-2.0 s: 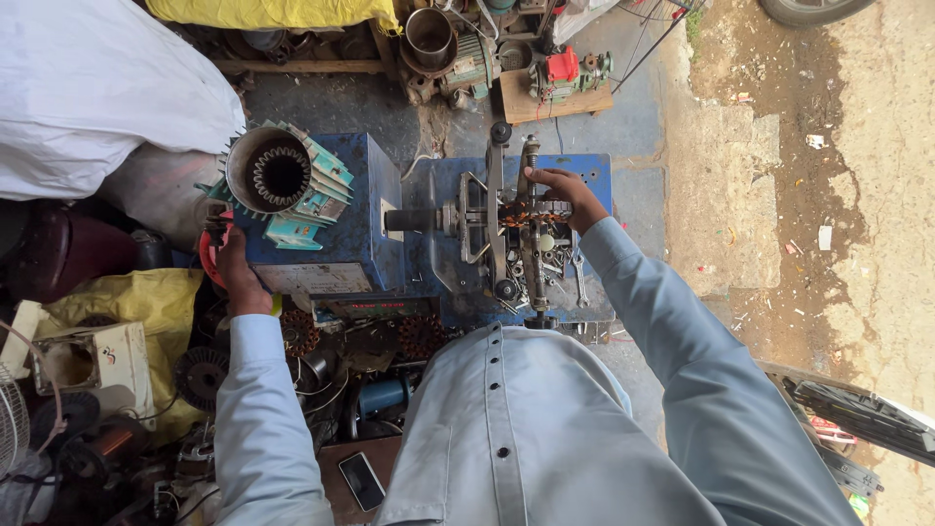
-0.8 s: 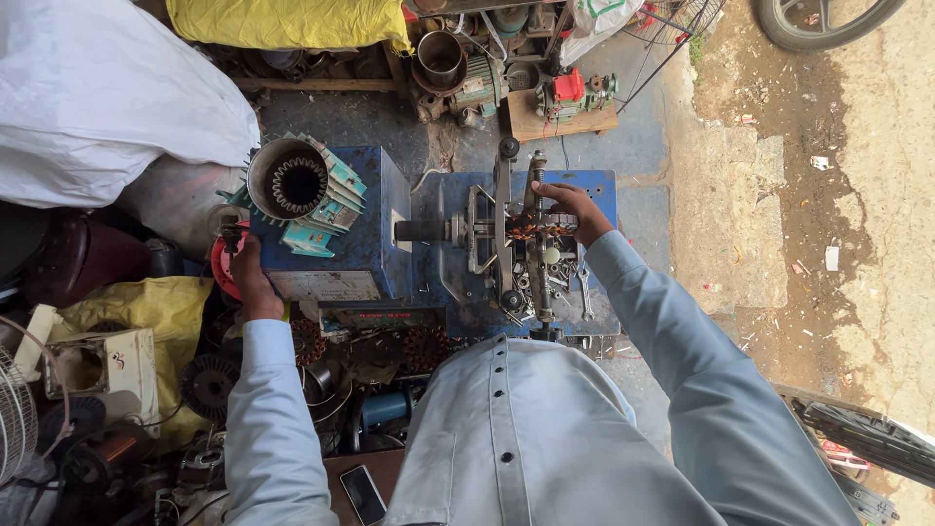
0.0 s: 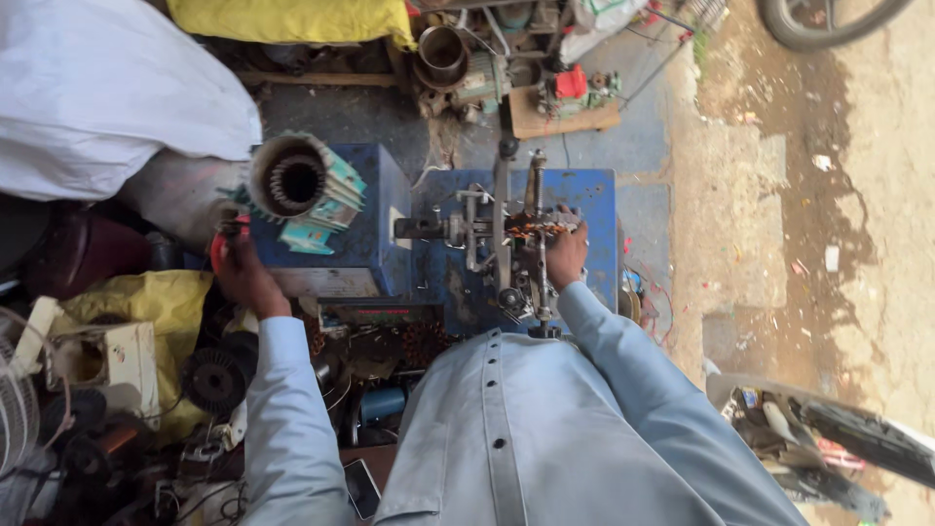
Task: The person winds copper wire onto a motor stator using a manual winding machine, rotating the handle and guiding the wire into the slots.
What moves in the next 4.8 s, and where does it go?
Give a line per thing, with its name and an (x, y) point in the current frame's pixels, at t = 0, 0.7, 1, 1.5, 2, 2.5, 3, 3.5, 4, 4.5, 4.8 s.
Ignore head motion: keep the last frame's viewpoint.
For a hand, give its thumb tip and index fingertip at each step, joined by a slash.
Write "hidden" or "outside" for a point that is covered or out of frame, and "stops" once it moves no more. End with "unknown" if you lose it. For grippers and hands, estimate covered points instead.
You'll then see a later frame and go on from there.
left hand: (251, 240)/(245, 230) (527, 241)/(527, 218) (535, 248)/(530, 237) (538, 254)/(525, 260) (543, 193)/(536, 186) (541, 155)/(535, 161) (534, 163)/(531, 172) (529, 151)/(530, 153) (533, 145)/(535, 146) (533, 144)/(538, 141) (546, 157)/(555, 141)
right hand: (527, 251)/(552, 226) (562, 224)/(572, 204) (578, 225)/(581, 210) (562, 263)/(564, 240) (533, 264)/(543, 239) (597, 232)/(609, 212) (597, 211)/(591, 211) (560, 237)/(575, 226) (566, 220)/(549, 213) (564, 221)/(544, 215) (559, 224)/(538, 217)

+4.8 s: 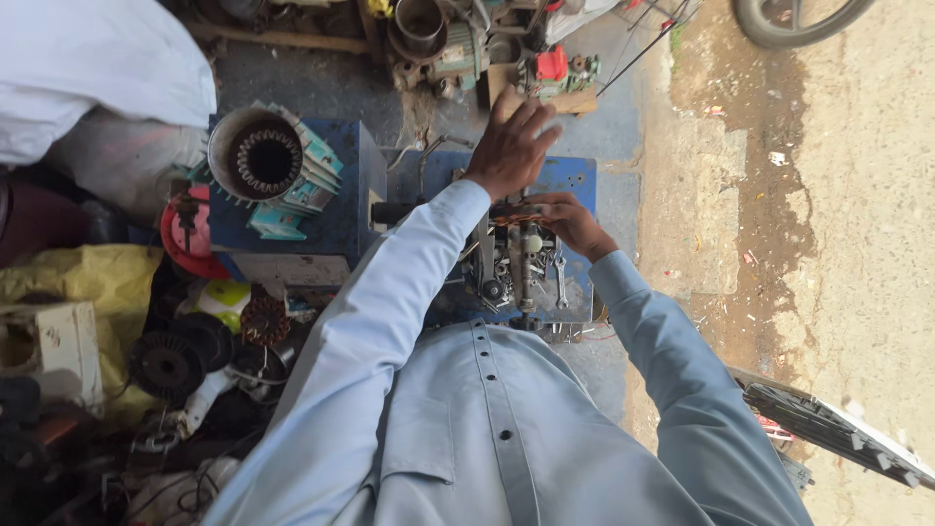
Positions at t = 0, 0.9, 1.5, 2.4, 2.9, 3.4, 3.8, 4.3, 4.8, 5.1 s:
left hand: (543, 143)/(552, 126) (168, 223)/(180, 218) (265, 316)/(255, 319) (416, 294)/(423, 290) (410, 299)/(421, 294) (199, 244)/(211, 222) (224, 223)/(221, 208) (222, 227)/(218, 218) (225, 228)/(212, 215) (221, 225)/(224, 218)
right hand: (547, 212)/(525, 203) (554, 185)/(539, 195) (548, 180)/(534, 184) (532, 179)/(530, 170) stops

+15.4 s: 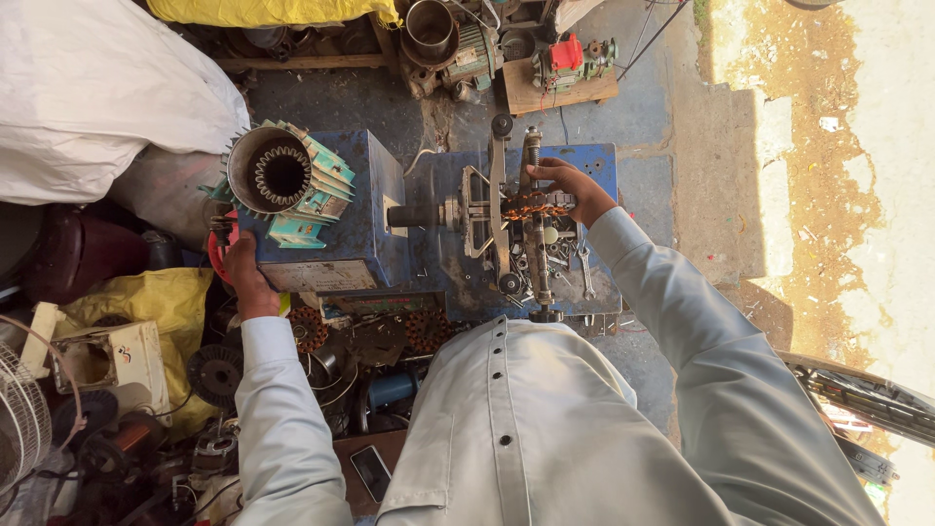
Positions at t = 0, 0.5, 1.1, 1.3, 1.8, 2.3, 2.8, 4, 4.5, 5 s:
copper-wound stator on a shaft: (536, 207) (535, 208) (537, 207) (537, 207) (539, 204) (538, 204) (538, 203) (564, 207) stops
left hand: (246, 237)/(244, 229) (245, 239)/(255, 235) (245, 239)/(254, 236) (245, 240)/(250, 234) (246, 238)/(253, 234) (245, 240)/(247, 235) (246, 239)/(252, 236) (464, 239)/(457, 223) (543, 246)/(535, 248) (560, 180)/(547, 182)
right hand: (530, 168)/(535, 163) (531, 170)/(536, 165) (531, 167)/(531, 164) (530, 168)/(533, 164) (532, 168)/(536, 163) (532, 167)/(535, 163) (532, 165)/(535, 161) (529, 224)/(540, 191) (561, 214)/(586, 182) (560, 216)/(574, 188)

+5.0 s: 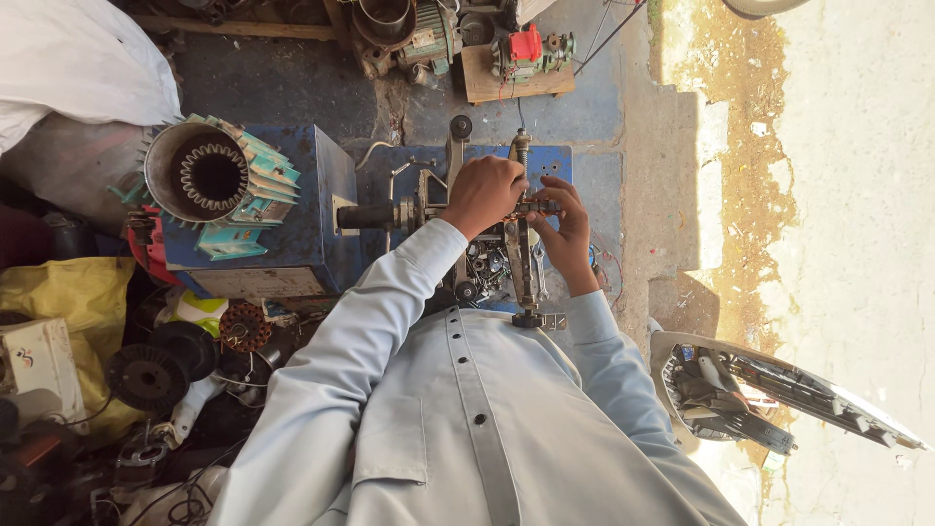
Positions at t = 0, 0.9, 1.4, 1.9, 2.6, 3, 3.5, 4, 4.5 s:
copper-wound stator on a shaft: (532, 206) (527, 211) (523, 210) (526, 207) (523, 197) (515, 199) (508, 203) stops
left hand: (527, 180)/(514, 181) (506, 246)/(497, 245) (504, 184)/(493, 176) (501, 166)/(499, 156) (497, 134)/(500, 135) (495, 131)/(496, 133) stops
right hand: (527, 216)/(541, 188) (516, 238)/(517, 227) (472, 261)/(484, 238) (589, 199)/(584, 187) (530, 204)/(538, 200) (515, 200)/(533, 190) (525, 188)/(513, 190) stops

